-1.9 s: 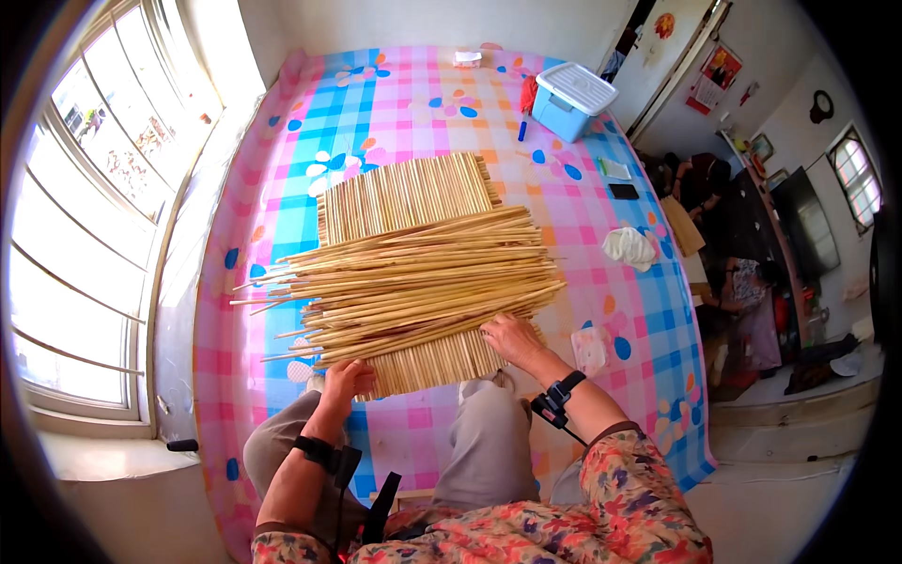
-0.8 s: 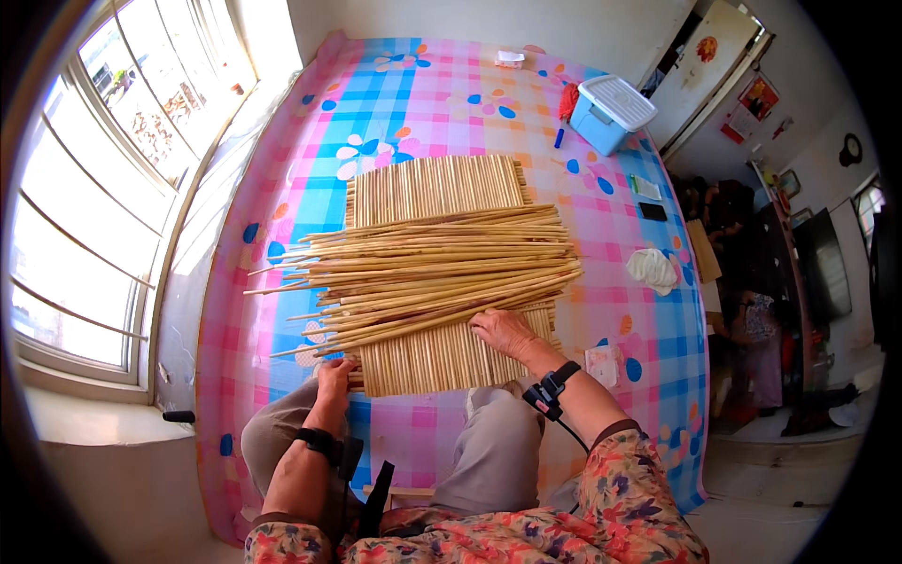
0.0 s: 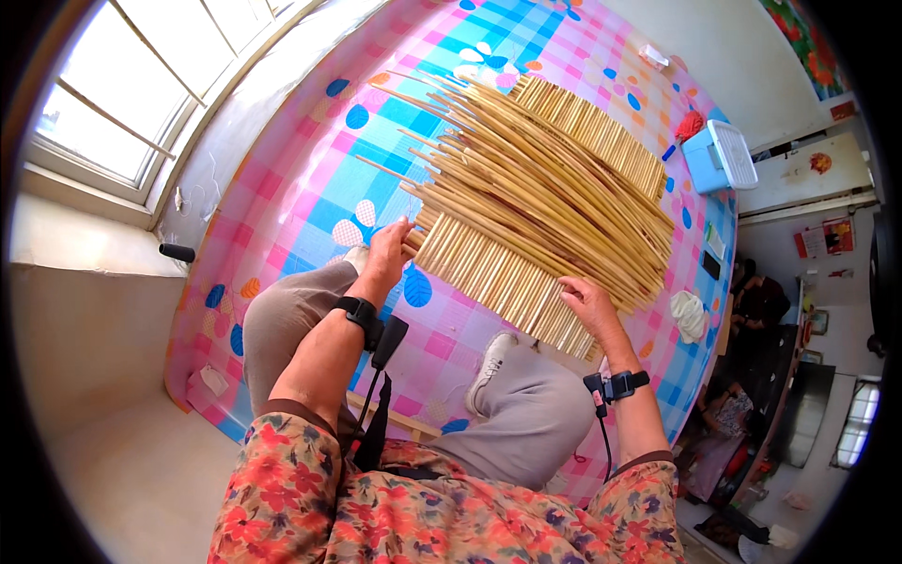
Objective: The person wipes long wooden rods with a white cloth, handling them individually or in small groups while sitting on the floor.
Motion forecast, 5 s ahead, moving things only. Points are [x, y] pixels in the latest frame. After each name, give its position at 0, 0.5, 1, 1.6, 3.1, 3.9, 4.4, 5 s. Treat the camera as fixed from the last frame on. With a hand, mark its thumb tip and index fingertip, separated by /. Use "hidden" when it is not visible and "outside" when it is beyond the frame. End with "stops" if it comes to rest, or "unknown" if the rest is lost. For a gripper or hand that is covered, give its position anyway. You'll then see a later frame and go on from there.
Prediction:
large pile of wooden rods: [543, 190] [543, 188] [554, 193] [561, 185] [543, 193] [551, 203] stops
long wooden rod: hidden [498, 272] [498, 272] [498, 272] [498, 272] [498, 272] [494, 280] [722, 236]
left hand: [400, 217]/[413, 226] [415, 226]/[431, 232] [419, 224]/[442, 227] [481, 247]/[491, 247] [458, 272]/[462, 270] [452, 304]/[459, 304] [356, 260]/[368, 243] [335, 266]/[345, 249]
right hand: [563, 297]/[561, 281] [498, 343]/[500, 345] [549, 312]/[535, 311] [557, 316]/[542, 311] [520, 343]/[505, 343] [521, 334]/[524, 323] [526, 292]/[524, 290] [701, 305]/[703, 300]

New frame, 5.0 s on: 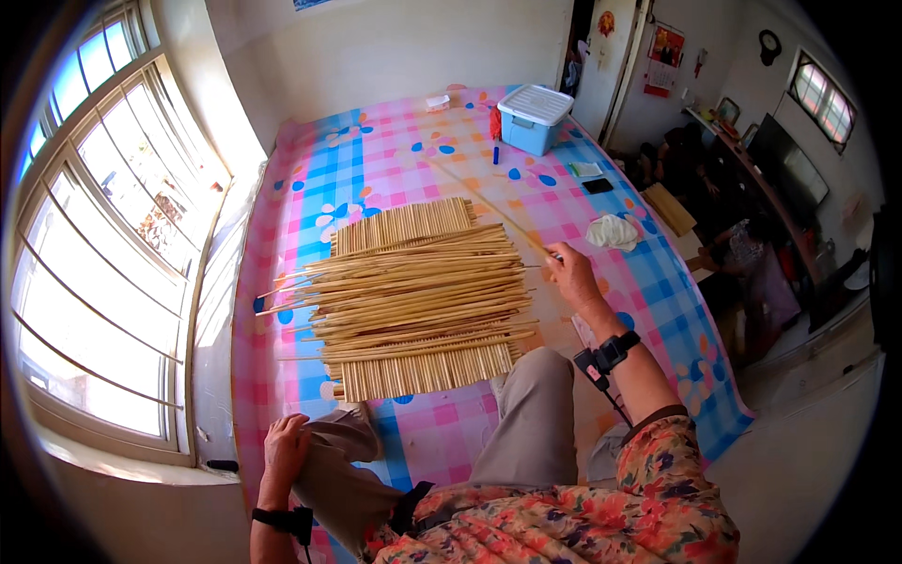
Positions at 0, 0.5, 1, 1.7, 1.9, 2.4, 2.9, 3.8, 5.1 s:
long wooden rod: [500, 214] [532, 239] [514, 228] [531, 232] [562, 221] [504, 271] [478, 296] [547, 310] [368, 365]
long thin wooden rod: hidden hidden hidden hidden hidden hidden hidden [518, 293] [345, 311]
left hand: [306, 431]/[305, 420] [302, 415]/[300, 404] [304, 383]/[304, 377] [306, 382]/[306, 378] [305, 385]/[303, 382] [280, 399]/[277, 394] [279, 395]/[275, 389] [306, 398]/[306, 392] [305, 362]/[321, 335]
right hand: [546, 261]/[547, 255] [561, 262]/[558, 258] [519, 238]/[517, 239] [536, 237]/[535, 240] [568, 230]/[564, 231] [521, 308]/[524, 309] [476, 295]/[475, 293] [572, 347]/[574, 352] [460, 425]/[460, 429]

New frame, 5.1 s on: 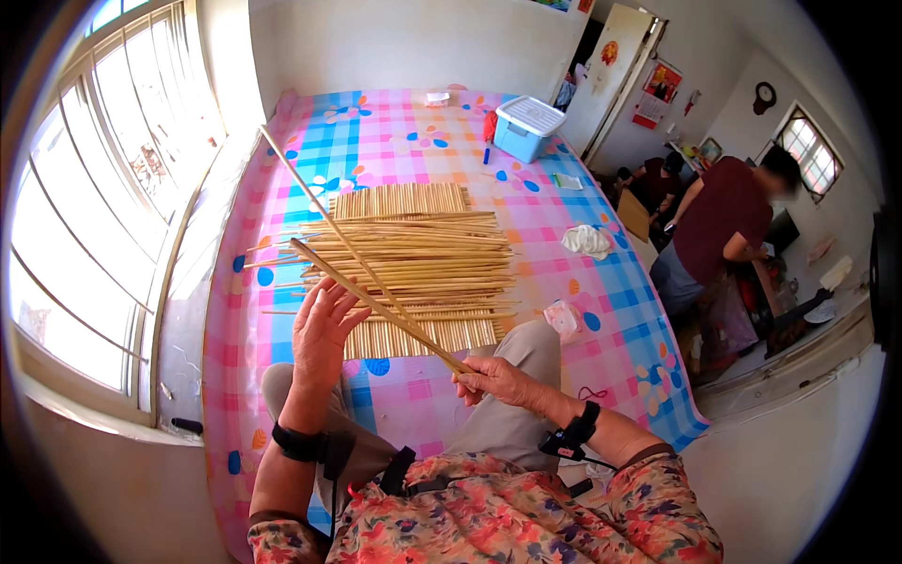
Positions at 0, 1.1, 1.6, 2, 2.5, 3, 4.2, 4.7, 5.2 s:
long wooden rod: [381, 307] [351, 227] [354, 282] [336, 286] [346, 238] [414, 273] [444, 301] [471, 280] [435, 299]
long thin wooden rod: [359, 257] [339, 327] [370, 309] [356, 298] [383, 245] [441, 276] [466, 285] [487, 273] [454, 296]
left hand: [321, 296]/[336, 274] [294, 278]/[314, 267] [352, 279]/[369, 267] [339, 284]/[351, 274] [379, 323]/[382, 326] [411, 425]/[410, 428] [442, 493]/[451, 500] [440, 466]/[436, 475] [424, 471]/[426, 475]
right hand: [460, 376]/[457, 383] [429, 300]/[422, 300] [386, 319]/[383, 329] [404, 350]/[401, 327] [429, 265]/[432, 255] [497, 304]/[501, 292] [542, 322]/[538, 312] [544, 318]/[542, 308] [532, 320]/[530, 311]

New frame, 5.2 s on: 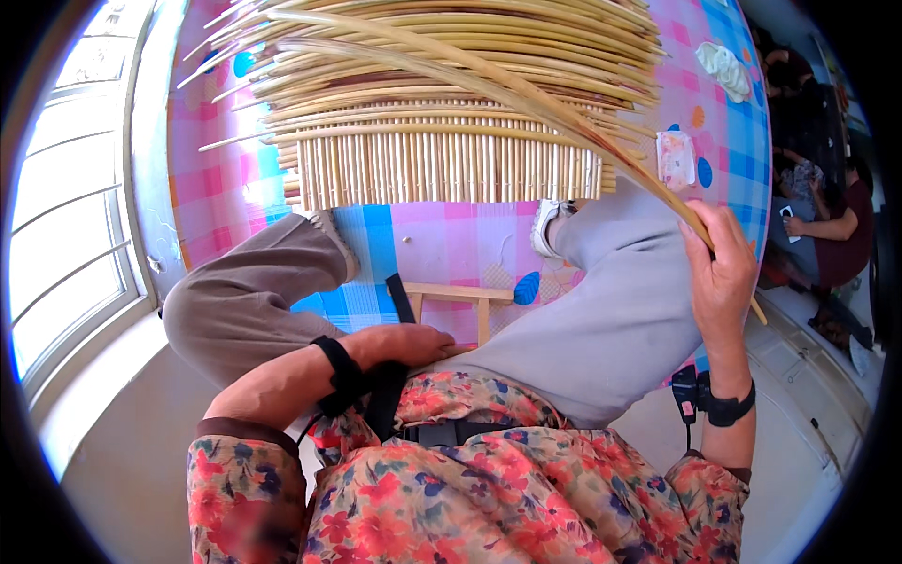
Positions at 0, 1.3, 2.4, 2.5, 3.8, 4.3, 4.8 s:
large pile of wooden rods: [451, 49] [451, 49] [451, 49] [451, 49] [437, 7] stops
long wooden rod: [507, 99] [489, 25] hidden hidden hidden hidden hidden
long thin wooden rod: [550, 102] [595, 74] hidden hidden hidden hidden hidden
left hand: [448, 352]/[450, 350] [373, 292]/[384, 262] [389, 180]/[392, 172] [392, 180]/[392, 173] [424, 169]/[427, 142] [421, 155]/[429, 148] [421, 163]/[424, 156]
right hand: [690, 224]/[695, 207] [669, 165]/[674, 148] [544, 114]/[530, 97] [539, 117]/[527, 100] outside [441, 10]/outside outside

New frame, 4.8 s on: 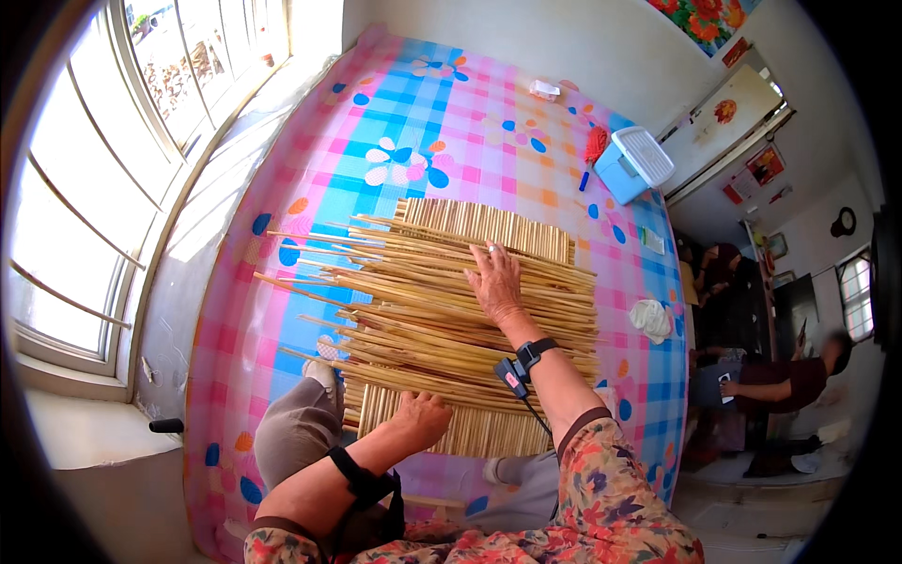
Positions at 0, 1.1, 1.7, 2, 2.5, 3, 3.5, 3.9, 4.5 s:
large pile of wooden rods: [468, 312] [474, 321] [463, 318] [463, 319] [468, 321] [470, 322] [482, 324] [484, 322] [476, 320]
left hand: [440, 422]/[440, 416] [441, 431]/[435, 419] [445, 435]/[441, 422] [444, 434]/[440, 423] [444, 435]/[439, 423] [440, 434]/[435, 423] [433, 437]/[432, 430] [427, 423]/[436, 410] [421, 418]/[428, 408]
right hand: [468, 273]/[474, 248] [503, 376]/[494, 371] [464, 340]/[461, 332] [469, 360]/[463, 351] [487, 387]/[481, 379] [492, 377]/[486, 369] [613, 340]/[596, 327] [652, 343]/[637, 330] [645, 339]/[630, 327]

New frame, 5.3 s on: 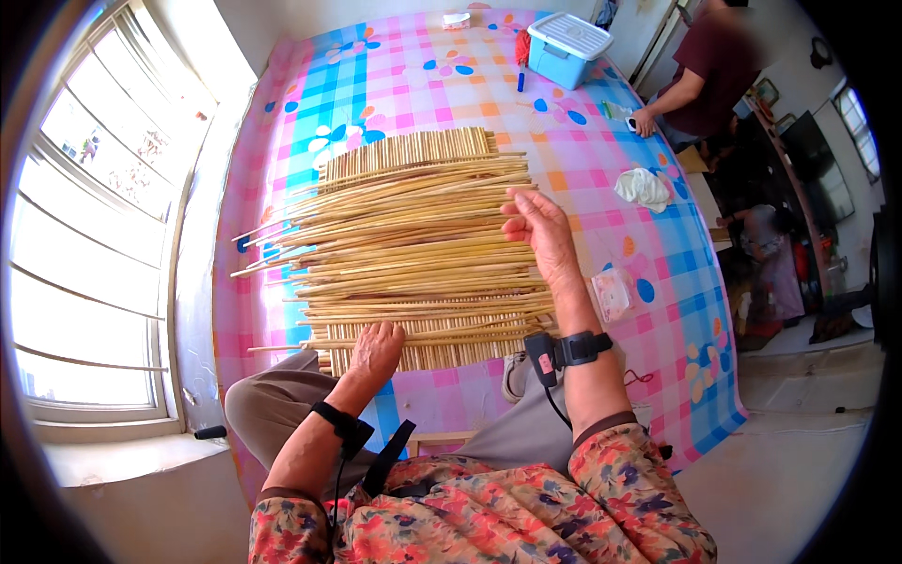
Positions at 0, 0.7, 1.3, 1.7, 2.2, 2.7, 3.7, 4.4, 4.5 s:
small bunch of wooden rods: [416, 336] [420, 333] [352, 268] [280, 327] [96, 434] [200, 418] [212, 434] [199, 419] [212, 406]
left hand: [392, 345]/[394, 340] [385, 340]/[386, 335] [369, 335]/[352, 298] [282, 317]/[302, 314] [87, 401]/[91, 396] [214, 406]/[215, 406] [226, 419]/[229, 418] [199, 410]/[213, 409] [217, 403]/[234, 407]
right hand: [518, 196]/[505, 194] [412, 345]/[399, 323] [429, 297]/[426, 281] [377, 358]/[364, 321] [557, 300]/[554, 281] [560, 299]/[557, 284] [543, 302]/[542, 289] [347, 431]/[325, 394] [361, 430]/[350, 393]

